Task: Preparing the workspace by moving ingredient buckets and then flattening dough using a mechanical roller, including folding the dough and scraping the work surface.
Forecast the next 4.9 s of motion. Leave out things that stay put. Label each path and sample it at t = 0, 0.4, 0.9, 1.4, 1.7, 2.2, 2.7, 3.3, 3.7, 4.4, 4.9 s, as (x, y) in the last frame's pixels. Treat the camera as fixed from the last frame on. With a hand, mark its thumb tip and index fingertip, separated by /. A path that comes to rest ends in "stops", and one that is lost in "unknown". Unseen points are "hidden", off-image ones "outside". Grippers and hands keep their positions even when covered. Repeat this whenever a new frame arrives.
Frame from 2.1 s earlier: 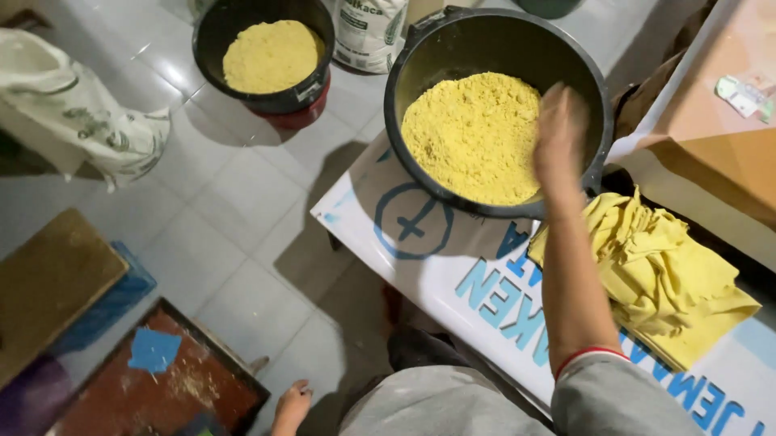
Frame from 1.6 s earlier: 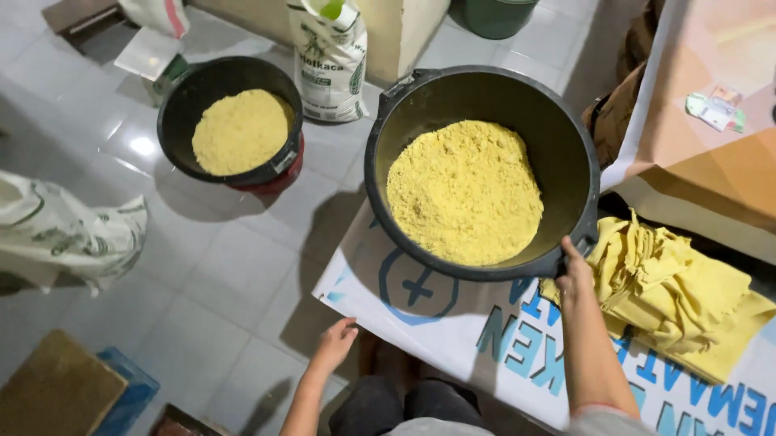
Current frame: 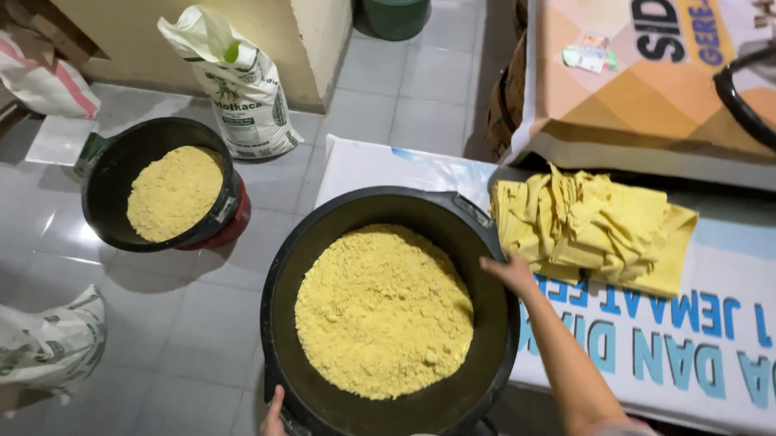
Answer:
large black basin of yellow dough crumbs: (390, 315) (399, 326) (548, 406) outside outside outside outside hidden hidden hidden hidden
left hand: (280, 382)/(300, 386) (274, 380)/(275, 403) (381, 382)/(369, 382) (734, 326)/(701, 316) (729, 318)/(691, 306) (525, 357)/(525, 346) outside outside outside outside outside
right hand: (479, 263)/(498, 250) (495, 281)/(506, 267) (669, 394)/(675, 397) outside outside outside (594, 389)/(577, 365) (422, 329)/(414, 317) (301, 312)/(293, 302) (101, 420)/(99, 413) outside

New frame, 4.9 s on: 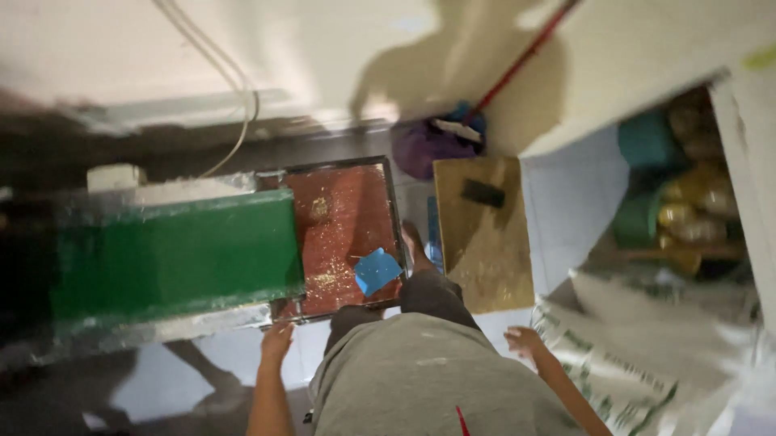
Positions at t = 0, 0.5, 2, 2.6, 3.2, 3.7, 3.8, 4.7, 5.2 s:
blue plastic scraper: (377, 271) (377, 271) (372, 268) (336, 242) (322, 186) (330, 235) (329, 242) (315, 251) (296, 294)
left hand: (294, 321)/(292, 322) (347, 311)/(341, 313) (370, 274)/(359, 290) (344, 299)/(332, 310) (341, 301)/(328, 308) (341, 301)/(330, 308) (341, 301)/(330, 307) (341, 303)/(331, 310) (345, 305)/(337, 312)
right hand: (505, 335)/(503, 329) (475, 170)/(474, 166) (379, 267)/(370, 251) (350, 234)/(352, 230) (338, 187)/(341, 185) (347, 231)/(339, 231) (348, 229)/(345, 229) (325, 230)/(325, 226) (302, 285)/(303, 281)

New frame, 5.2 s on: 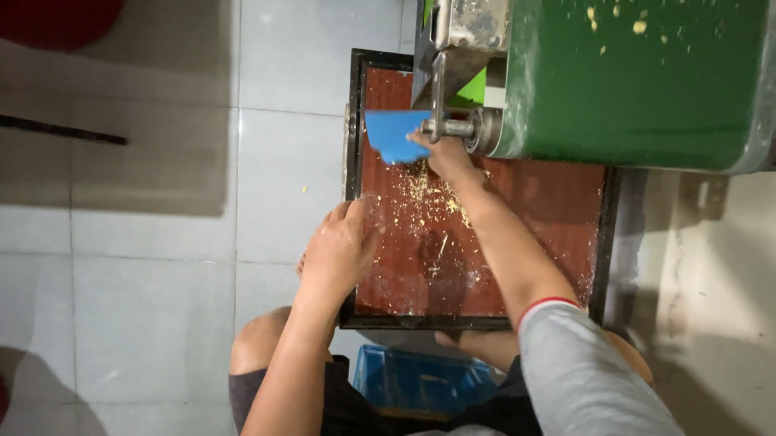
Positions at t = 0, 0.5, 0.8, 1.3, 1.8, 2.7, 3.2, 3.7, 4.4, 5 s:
blue plastic scraper: (398, 134) (459, 203) (471, 175) (498, 236) (527, 187) (485, 188) (463, 183) (484, 212) (448, 240) (421, 242)
small pile of yellow dough scraps: (430, 196) (432, 245) (441, 270) (441, 270) (441, 270) (461, 246) (426, 274) (426, 274) (420, 269) (401, 270)
left hand: (380, 237)/(368, 216) (378, 232)/(364, 207) (380, 231)/(363, 207) (376, 228)/(367, 204) (381, 230)/(370, 204) (381, 229)/(371, 202) (373, 227)/(363, 199) stops
right hand: (413, 149)/(415, 150) (485, 222)/(480, 204) (482, 206)/(466, 185) (513, 274)/(507, 261) (532, 222)/(532, 216) (495, 228)/(491, 216) (479, 217)/(472, 199) (492, 258)/(500, 242) (462, 280)/(468, 266) (427, 278)/(421, 249)

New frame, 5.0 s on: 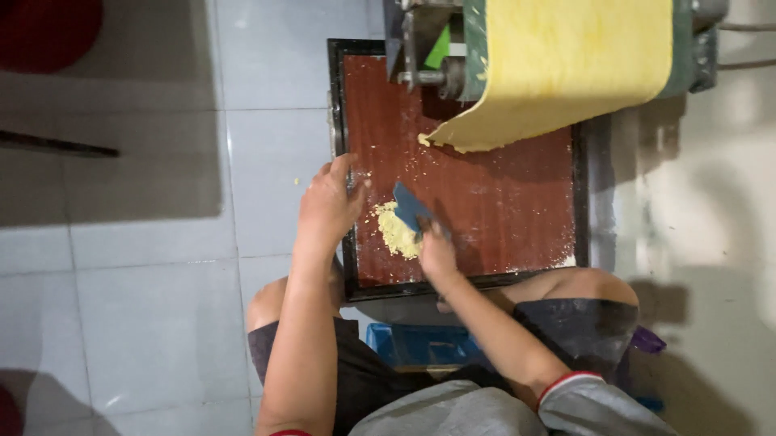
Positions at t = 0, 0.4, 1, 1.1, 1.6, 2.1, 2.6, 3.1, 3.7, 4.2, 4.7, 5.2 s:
blue plastic scraper: (412, 208) (393, 192) (470, 231) (479, 233) (464, 242) (424, 237) (458, 241) (488, 228) (497, 204) (490, 152) (451, 241) (425, 236)
small pile of yellow dough scraps: (396, 230) (402, 236) (405, 243) (405, 243) (421, 245) (415, 261) (447, 245) (478, 228) (488, 200) hidden hidden hidden
left hand: (367, 184)/(355, 160) (362, 184)/(351, 160) (373, 221)/(355, 195) (388, 251)/(366, 203) (424, 276)/(417, 220) (426, 243)/(417, 215) (409, 207)/(406, 205) (421, 186)/(406, 182) (400, 199)/(391, 194) (380, 200)/(376, 194) (369, 237)/(345, 220) (416, 234)/(392, 207)
right hand: (422, 241)/(412, 216) (412, 208)/(394, 194) (475, 241)/(480, 238) (482, 240)/(488, 235) (462, 256)/(473, 250) (414, 254)/(419, 247) (456, 254)/(457, 244) (483, 239)/(481, 241) (493, 219)/(495, 221) (481, 159)/(485, 158) (451, 253)/(457, 246) (418, 253)/(426, 248)

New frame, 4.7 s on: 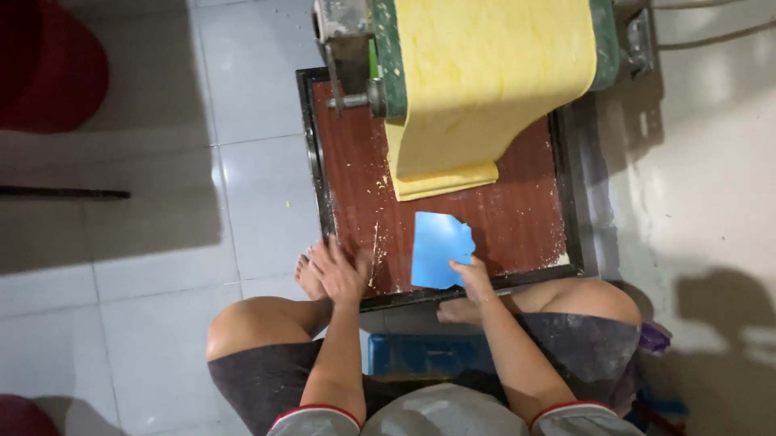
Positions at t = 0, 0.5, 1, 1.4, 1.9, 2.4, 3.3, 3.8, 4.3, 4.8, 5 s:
blue plastic scraper: (441, 249) (415, 246) (467, 223) (431, 226) (386, 259) stops
long yellow dough sheet: (485, 97) (485, 97) (485, 97) (485, 97) (485, 97) (490, 79) (487, 78) (489, 91) (483, 103) (478, 108) (478, 108)
left hand: (359, 252)/(334, 238) (406, 246)/(381, 221) (458, 226)/(436, 196) (381, 187)/(377, 184) (368, 191)/(360, 176) (415, 165)/(395, 136) (446, 136)/(411, 143) (421, 154)/(416, 151) (412, 171)/(403, 176) (402, 181)/(393, 171) (403, 188)/(390, 171)
right hand: (444, 261)/(451, 254) (411, 264)/(420, 258) (454, 236)/(464, 224) (435, 226)/(443, 217) (436, 252)/(443, 239) (513, 137)/(539, 119) (533, 127)/(555, 97) (527, 132)/(535, 127) (500, 162)/(518, 155) (494, 175)/(508, 157) (489, 182)/(502, 155)

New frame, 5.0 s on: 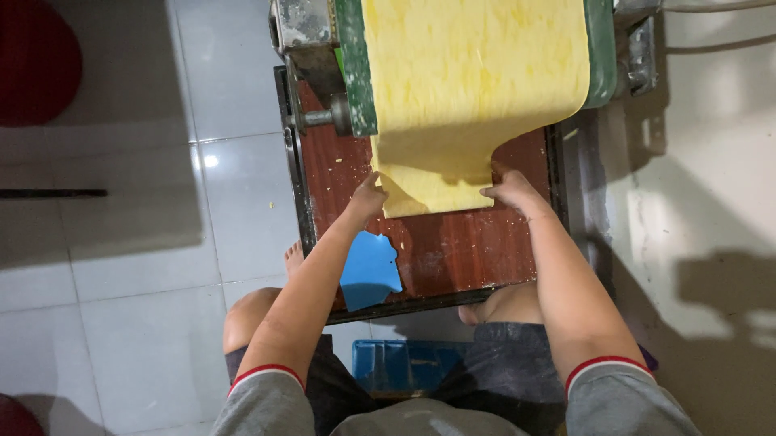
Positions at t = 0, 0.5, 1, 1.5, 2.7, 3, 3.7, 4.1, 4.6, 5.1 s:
long yellow dough sheet: (468, 111) (471, 110) (469, 115) (463, 117) (430, 110) (441, 106) (446, 115) (442, 119) (438, 126) (439, 129)
left hand: (386, 195)/(375, 175) (393, 170)/(360, 139) (412, 159)/(402, 153) (395, 180)/(386, 185) (389, 201)/(367, 176) (400, 157)/(377, 139) (406, 154)/(398, 155) (394, 169)/(388, 177) (392, 192)/(383, 196) (392, 205)/(374, 185)
right hand: (477, 192)/(492, 162) (495, 169)/(520, 158) (521, 141)/(538, 129) (504, 150)/(508, 143) (486, 162)/(504, 142) (508, 138)/(532, 107) (508, 140)/(519, 136) (501, 151)/(507, 148) (490, 177)/(495, 173) (477, 196)/(493, 168)

